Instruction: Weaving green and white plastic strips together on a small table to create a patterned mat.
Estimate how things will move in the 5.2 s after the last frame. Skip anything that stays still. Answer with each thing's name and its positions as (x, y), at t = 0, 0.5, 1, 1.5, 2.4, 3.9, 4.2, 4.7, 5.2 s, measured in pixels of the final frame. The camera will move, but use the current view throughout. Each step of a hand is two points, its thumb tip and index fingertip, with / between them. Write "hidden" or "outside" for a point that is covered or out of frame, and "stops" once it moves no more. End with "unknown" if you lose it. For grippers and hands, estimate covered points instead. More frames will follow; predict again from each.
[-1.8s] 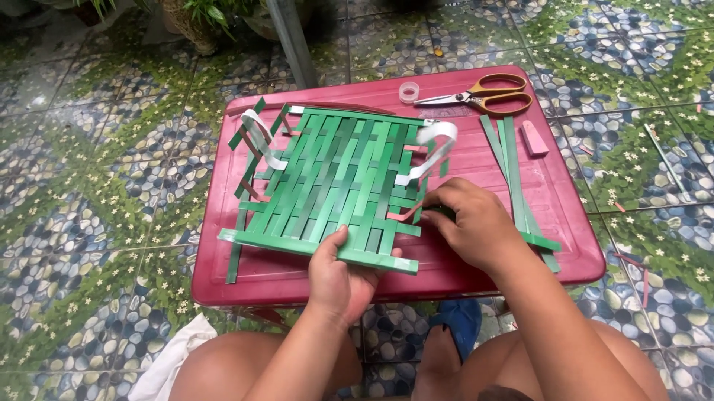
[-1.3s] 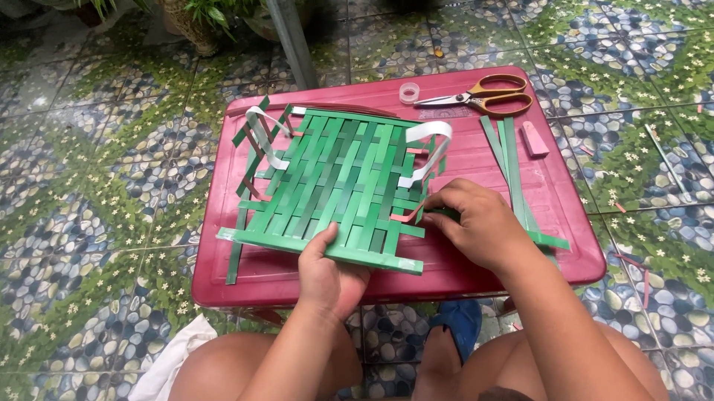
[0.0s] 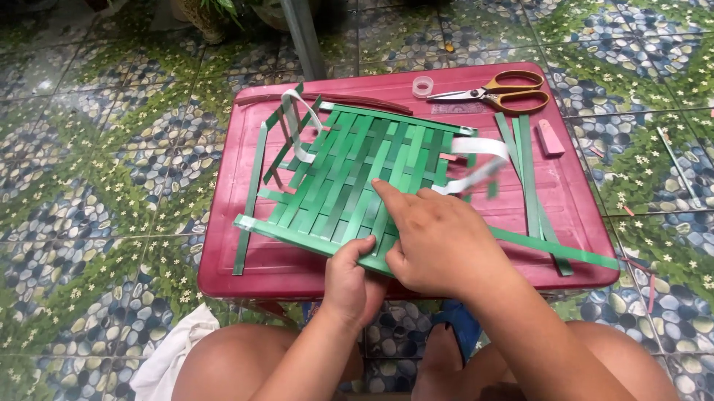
long green plastic strip: (499, 234) (495, 235) (488, 233) (469, 217) (492, 213) (474, 210) stops
left hand: (372, 233)/(376, 214) (372, 231)/(376, 209) (369, 232)/(377, 209) (368, 235)/(379, 223) (365, 235)/(378, 219) (371, 236)/(377, 219) (336, 220)/(363, 199) (353, 228)/(359, 212) (354, 232)/(362, 214)
right hand: (407, 248)/(387, 185) (405, 245)/(381, 191) (407, 245)/(380, 189) (535, 191)/(517, 184) (473, 221)/(478, 217) (457, 221)/(472, 191) (472, 223)/(481, 210) (470, 224)/(477, 213) (473, 222)/(475, 210)

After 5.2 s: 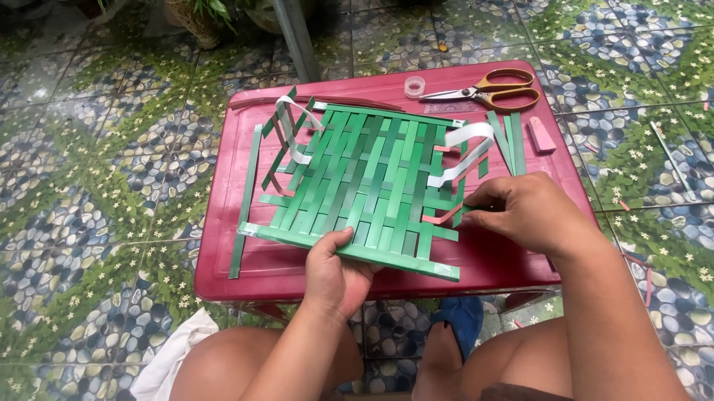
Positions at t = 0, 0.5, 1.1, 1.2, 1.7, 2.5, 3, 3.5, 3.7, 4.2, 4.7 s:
long green plastic strip: (471, 208) (472, 209) (461, 216) (471, 222) (476, 224) (461, 218) stops
left hand: (350, 232)/(358, 214) (351, 232)/(361, 217) (357, 235)/(365, 215) (359, 236)/(363, 223) (358, 228)/(363, 210) (361, 237)/(369, 222) (359, 237)/(364, 219) (357, 235)/(366, 221) (360, 236)/(367, 226) (332, 221)/(356, 208) (334, 222)/(341, 211)
right hand: (469, 219)/(470, 208) (473, 217)/(473, 207) (438, 236)/(419, 206) (389, 246)/(372, 200) (386, 235)/(369, 194) (567, 219)/(541, 214) (511, 234)/(503, 236) (504, 226)/(491, 221) (488, 226)/(484, 223) (511, 231)/(506, 226) (503, 226)/(505, 220)

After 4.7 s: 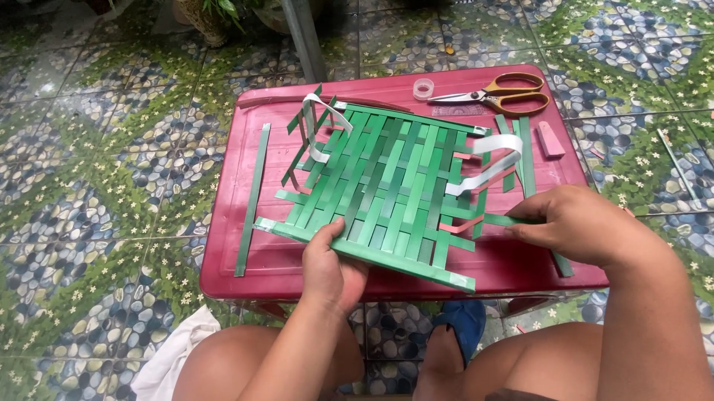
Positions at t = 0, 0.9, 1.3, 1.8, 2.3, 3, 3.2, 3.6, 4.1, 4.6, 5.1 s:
green woven mat with white handles: (383, 185) (388, 185) (390, 186) (394, 188) (396, 188) (398, 184) stops
long green plastic strip: (469, 215) (461, 212) (458, 210) (460, 210) (459, 209) (449, 213) (451, 216) (456, 217) stops
left hand: (343, 221)/(350, 211) (325, 212)/(347, 198) (336, 219)/(351, 207) (338, 221)/(354, 211) (328, 214)/(341, 201) (345, 232)/(348, 226) (347, 233)/(355, 208) (349, 232)/(358, 206) (348, 236)/(360, 207) (351, 233)/(361, 205) (346, 231)/(354, 203)
right hand: (511, 229)/(513, 223) (494, 228)/(499, 220) (496, 226)/(505, 225) (506, 220)/(512, 232) (510, 219)/(510, 225) (508, 233)/(486, 213) (383, 242)/(372, 195) (374, 235)/(368, 197) (379, 233)/(370, 198) (375, 232)/(364, 189) (377, 233)/(368, 197)

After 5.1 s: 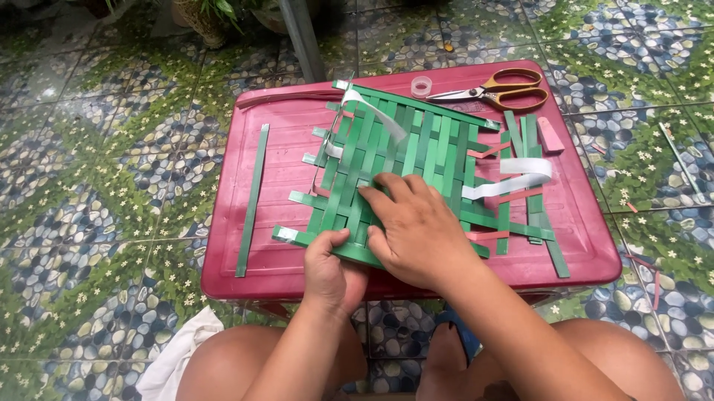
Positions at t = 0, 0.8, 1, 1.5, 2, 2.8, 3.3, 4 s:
long green plastic strip: (453, 213) (447, 208) (446, 208) (442, 202) (442, 203) (441, 209) (445, 213) (443, 207)
left hand: (344, 229)/(352, 202) (343, 232)/(343, 227) (343, 233)/(343, 227) (344, 233)/(343, 227) (342, 233)/(346, 223) (347, 233)/(358, 216) (349, 233)/(357, 215) (350, 236)/(349, 235)
right hand: (374, 231)/(364, 195) (529, 243)/(542, 221) (526, 233)/(547, 223) (523, 220)/(523, 209) (514, 222)/(547, 217) (398, 221)/(386, 190) (365, 231)/(365, 193) (597, 200)/(574, 204)

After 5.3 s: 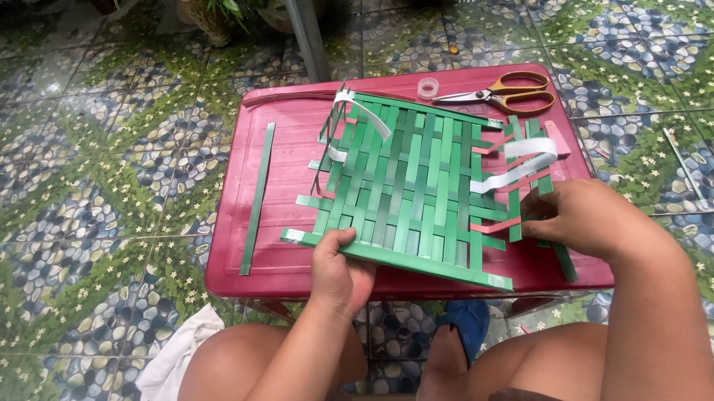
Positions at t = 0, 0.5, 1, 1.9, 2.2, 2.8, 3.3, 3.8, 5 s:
green woven mat with white handles: (406, 184) (411, 189) (420, 191) (408, 137) (406, 132) (407, 132) (400, 130) (396, 126) (394, 120)
long green plastic strip: (444, 207) (444, 206) (439, 200) (423, 161) (421, 157) (421, 158) (415, 156) (411, 156) (406, 154)
left hand: (354, 233)/(357, 226) (274, 217)/(338, 194) (347, 197)/(348, 200) (345, 192)/(349, 185) (343, 193)/(344, 186) (344, 190)/(344, 182) (341, 184)/(335, 170) (336, 191)/(329, 175) (332, 191)/(323, 172)
right hand: (527, 229)/(539, 240) (542, 227)/(532, 222) (557, 178)/(550, 170) (569, 144)/(562, 145) (568, 143)/(559, 148) (566, 143)/(548, 138) (563, 138)/(546, 137) (560, 144)/(538, 140) (544, 152)/(524, 151)

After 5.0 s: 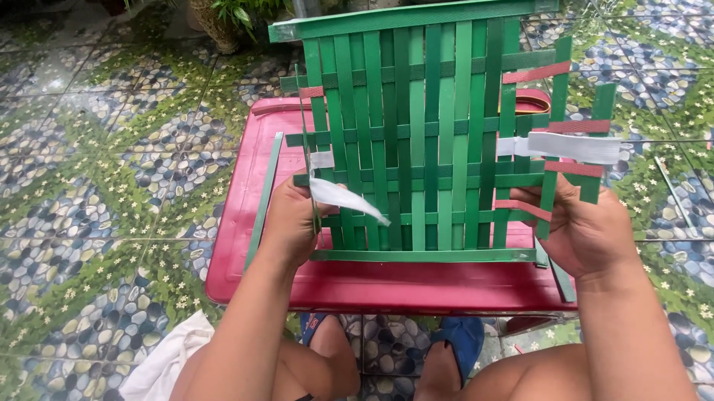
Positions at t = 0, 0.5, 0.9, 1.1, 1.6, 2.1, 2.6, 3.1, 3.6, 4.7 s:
green woven mat with white handles: (411, 138) (413, 141) (415, 140) (413, 142) (420, 144) (419, 144) (418, 140) (421, 140) (424, 139) (429, 146)
left hand: (345, 204)/(338, 185) (343, 205)/(340, 188) (344, 210)/(334, 184) (345, 208)/(338, 187) (310, 177)/(330, 175) (325, 176)/(331, 171) (325, 181)/(315, 148) (322, 172)/(329, 180) (325, 173)/(334, 181) (332, 178)/(340, 175)
right hand: (557, 177)/(536, 175) (548, 177)/(533, 180) (561, 169)/(553, 170) (556, 174)/(546, 170) (550, 170)/(549, 167) (553, 170)/(548, 168) (550, 177)/(540, 170) (551, 179)/(538, 170) (563, 175)/(553, 175) (544, 181)/(536, 177)

